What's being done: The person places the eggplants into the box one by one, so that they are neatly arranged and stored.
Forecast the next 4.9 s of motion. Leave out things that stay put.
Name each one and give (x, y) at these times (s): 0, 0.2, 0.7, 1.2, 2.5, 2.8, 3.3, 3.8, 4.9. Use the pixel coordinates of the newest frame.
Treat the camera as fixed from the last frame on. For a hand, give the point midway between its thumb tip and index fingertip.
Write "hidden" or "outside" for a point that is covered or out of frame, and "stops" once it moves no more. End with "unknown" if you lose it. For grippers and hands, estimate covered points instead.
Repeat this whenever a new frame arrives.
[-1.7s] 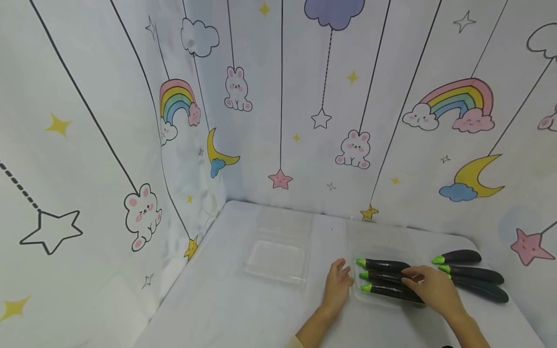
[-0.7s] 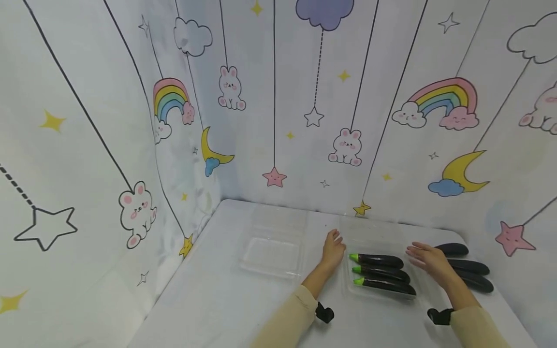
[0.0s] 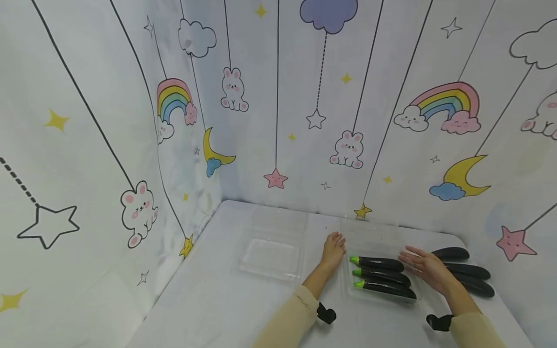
left hand: (344, 241) (344, 241) (344, 240) (344, 241) (344, 243) (345, 243) (345, 243) (344, 244) (347, 261)

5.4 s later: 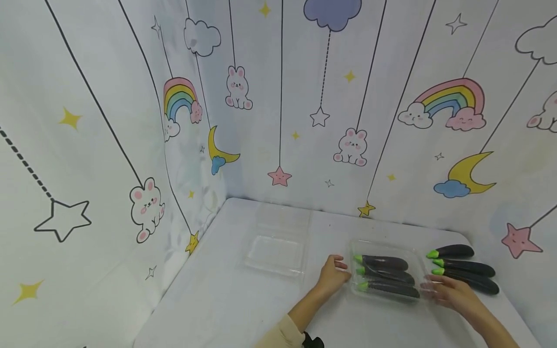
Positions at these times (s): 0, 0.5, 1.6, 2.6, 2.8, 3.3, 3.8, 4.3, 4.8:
left hand: (351, 267) (354, 279) (357, 285) (357, 285) (357, 283) (348, 276) (335, 266) (314, 256) (289, 250)
right hand: (433, 282) (436, 296) (435, 306) (437, 304) (439, 303) (441, 298) (448, 285) (462, 283) (470, 284)

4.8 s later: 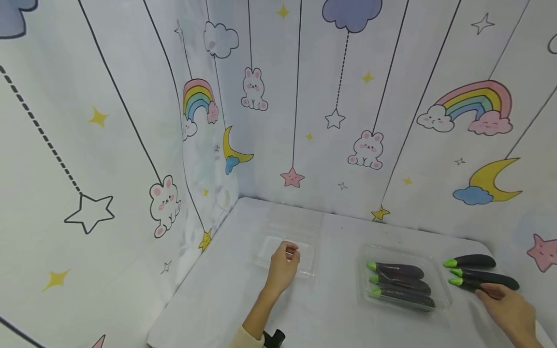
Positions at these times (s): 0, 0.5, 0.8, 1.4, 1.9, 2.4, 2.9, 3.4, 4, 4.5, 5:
clear plastic clamshell box: (289, 247) (289, 247) (289, 247) (289, 248) (289, 248) (290, 249) (294, 251) (297, 252) (303, 253) (307, 255) (308, 256)
dark eggplant with green stem: (479, 286) (481, 288) (481, 288) (481, 289) (480, 288) (483, 280) (480, 271) (462, 257) (428, 246) (405, 240) (385, 237)
left hand: (301, 252) (277, 246) (260, 246) (253, 248) (255, 248) (256, 249) (260, 252) (265, 252) (270, 254) stops
right hand: (491, 296) (496, 294) (497, 298) (503, 299) (503, 299) (506, 296) (498, 283) (477, 265) (440, 252) (415, 245) (396, 243)

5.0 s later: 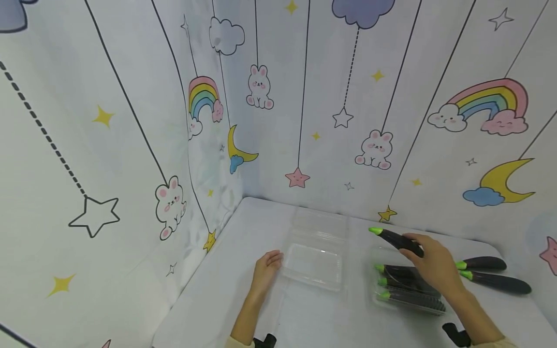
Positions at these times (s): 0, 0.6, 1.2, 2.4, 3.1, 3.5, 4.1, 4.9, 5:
dark eggplant with green stem: (399, 241) (389, 240) (379, 236) (353, 234) (340, 238) (331, 242) (323, 243) (318, 249) (318, 249)
right hand: (407, 245) (395, 243) (385, 239) (360, 237) (347, 242) (339, 245) (330, 245) (325, 252) (325, 252)

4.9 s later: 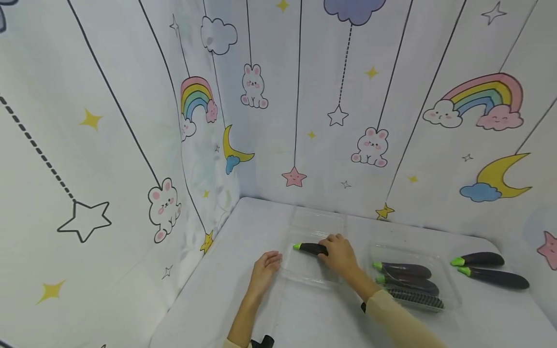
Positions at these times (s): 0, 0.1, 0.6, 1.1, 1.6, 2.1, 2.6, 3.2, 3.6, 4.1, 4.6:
right hand: (322, 251) (322, 251) (320, 250) (319, 249) (326, 245) (341, 242) (358, 237) (390, 240) (409, 245) (425, 251) (437, 254)

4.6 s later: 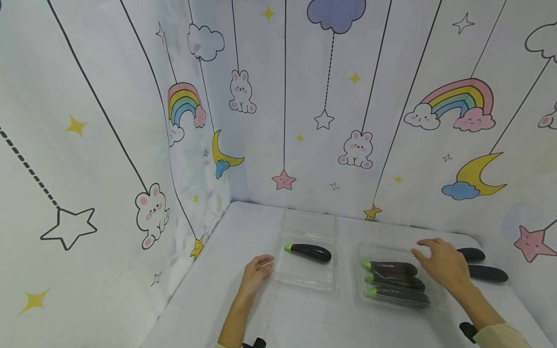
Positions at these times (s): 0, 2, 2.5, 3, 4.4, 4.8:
dark eggplant with green stem: (485, 273) (469, 269) (468, 273) (471, 272) (461, 248) (456, 246)
right hand: (421, 251) (481, 278) (483, 279) (489, 280) (472, 252) (466, 250)

